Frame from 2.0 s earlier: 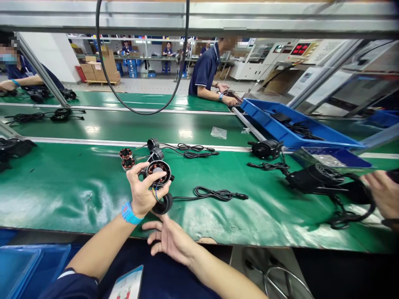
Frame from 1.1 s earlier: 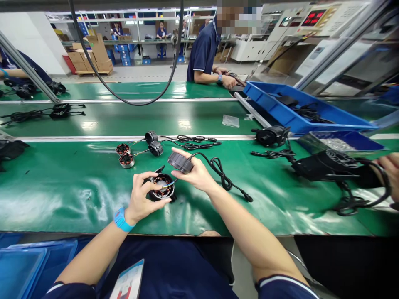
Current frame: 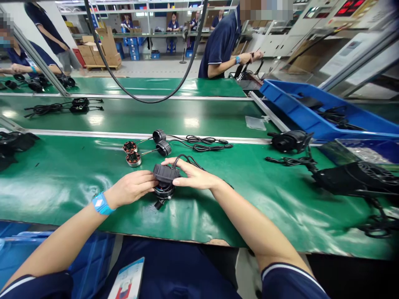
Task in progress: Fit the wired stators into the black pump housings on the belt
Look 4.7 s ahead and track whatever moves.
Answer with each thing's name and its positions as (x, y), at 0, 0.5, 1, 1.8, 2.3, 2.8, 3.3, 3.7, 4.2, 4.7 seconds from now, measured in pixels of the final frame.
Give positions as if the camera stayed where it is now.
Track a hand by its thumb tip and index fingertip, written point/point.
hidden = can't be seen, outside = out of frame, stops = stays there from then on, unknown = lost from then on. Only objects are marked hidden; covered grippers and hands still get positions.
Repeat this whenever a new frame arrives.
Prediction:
black pump housing: (163, 192) (162, 190) (171, 180) (168, 185) (209, 172) (258, 153) stops
wired stator with black cap and cord: (166, 174) (163, 177) (167, 175) (163, 179) (210, 166) (263, 146) (267, 148) (266, 146) stops
left hand: (152, 189)/(160, 185) (150, 176)/(151, 158) (174, 186)/(170, 161) (175, 195)/(168, 161) (216, 178)/(211, 159) (257, 156)/(266, 139) (265, 159)/(269, 139) (263, 162)/(268, 140) (245, 168)/(249, 142) (167, 169)/(165, 159)
right hand: (173, 184)/(163, 165) (176, 186)/(165, 172) (166, 198)/(164, 160) (178, 169)/(176, 173) (226, 169)/(226, 174) (283, 156)/(270, 166) (293, 165)/(288, 179) (324, 163)/(301, 173) (311, 163)/(297, 166) outside/(125, 10)

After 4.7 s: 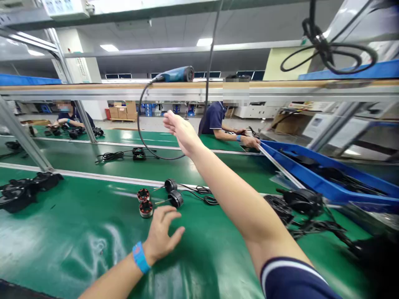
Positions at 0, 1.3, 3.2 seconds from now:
black pump housing: hidden (21, 177) (111, 191)
left hand: (181, 226)/(180, 214) (75, 172)/(61, 170) unknown

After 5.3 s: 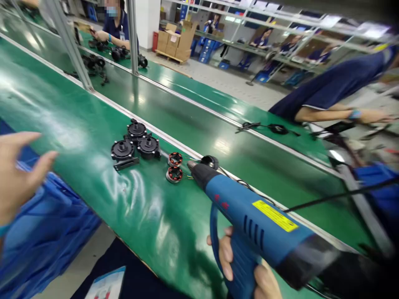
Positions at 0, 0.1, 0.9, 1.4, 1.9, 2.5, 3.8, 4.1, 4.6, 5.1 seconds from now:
wired stator with black cap and cord: (175, 174) (175, 174) (175, 174) (175, 174) (175, 174) (170, 200) (224, 250) (231, 242) (214, 226) (203, 227)
black pump housing: (148, 147) (148, 147) (148, 147) (148, 147) (154, 150) (152, 149) (183, 181) (202, 219) (200, 219) (208, 231)
right hand: (261, 264)/(230, 232) (259, 262)/(230, 231) (236, 257)/(221, 235) unknown

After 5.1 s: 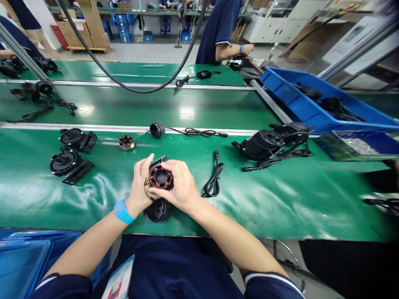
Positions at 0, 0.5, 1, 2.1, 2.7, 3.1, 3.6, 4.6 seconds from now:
wired stator with black cap and cord: (161, 178) (160, 168) (162, 170) (159, 153) (137, 151) (136, 168) (152, 189) (156, 170)
black pump housing: (158, 176) (157, 171) (158, 169) (160, 155) (136, 153) (135, 171) (152, 191) (152, 193)
left hand: (164, 186)/(152, 157) (169, 183)/(146, 149) (168, 182)/(150, 148) (169, 169)/(143, 136) (150, 154)/(120, 144) (149, 171)/(128, 164) (159, 197)/(149, 189) (145, 198)/(146, 192)
right hand: (150, 189)/(161, 165) (155, 184)/(161, 157) (156, 178)/(161, 153) (179, 167)/(187, 148) (145, 219)/(139, 208) (172, 203)/(187, 149) (164, 174)/(168, 143) (159, 185)/(151, 157)

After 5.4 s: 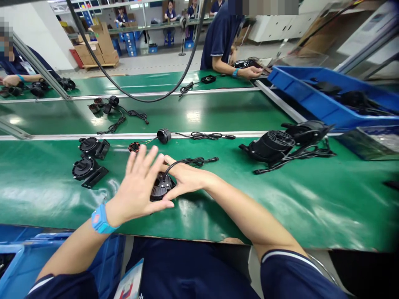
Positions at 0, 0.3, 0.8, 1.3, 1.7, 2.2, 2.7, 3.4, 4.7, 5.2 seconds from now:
wired stator with black cap and cord: (161, 184) (162, 190) (159, 194) (163, 188) (163, 193) (166, 192) (271, 200) (380, 159) hidden hidden
black pump housing: (163, 189) (168, 190) (165, 195) (167, 190) (167, 195) (170, 196) (263, 207) (363, 167) hidden hidden
wired stator with black cap and cord: hidden hidden hidden hidden (131, 112) (131, 112) (131, 112) (131, 112) (143, 102) (138, 114)
wired stator with black cap and cord: hidden hidden hidden hidden (134, 105) (134, 105) (134, 105) (134, 105) (144, 94) (139, 108)
left hand: (169, 203)/(160, 159) (168, 202)/(164, 176) (162, 207)/(161, 183) (172, 197)/(164, 179) (173, 222)/(171, 171) (173, 216)/(169, 167) (189, 208)/(190, 180) (189, 205)/(193, 188) (147, 114)/(140, 101) unknown
right hand: (165, 207)/(150, 175) (167, 205)/(157, 172) (165, 209)/(158, 169) (164, 207)/(162, 166) (183, 174)/(173, 158) (172, 192)/(169, 183) (293, 216)/(280, 210) (394, 169)/(383, 177) unknown

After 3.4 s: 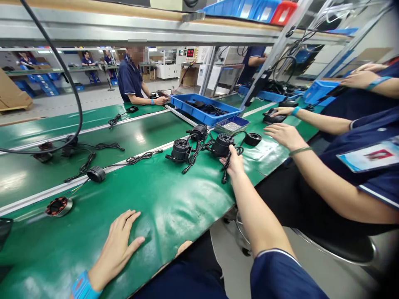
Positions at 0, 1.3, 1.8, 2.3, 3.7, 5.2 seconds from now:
wired stator with black cap and cord: (59, 207) (59, 207) (59, 207) (59, 207) (92, 210) (91, 222)
black pump housing: outside outside outside outside (26, 288) hidden
wired stator with black cap and cord: (42, 155) (61, 148) (54, 164) (44, 185) (19, 232) hidden
wired stator with black cap and cord: (46, 147) (60, 140) (54, 156) (45, 178) (22, 210) hidden
left hand: (139, 236)/(139, 215) (72, 156)/(59, 145) unknown

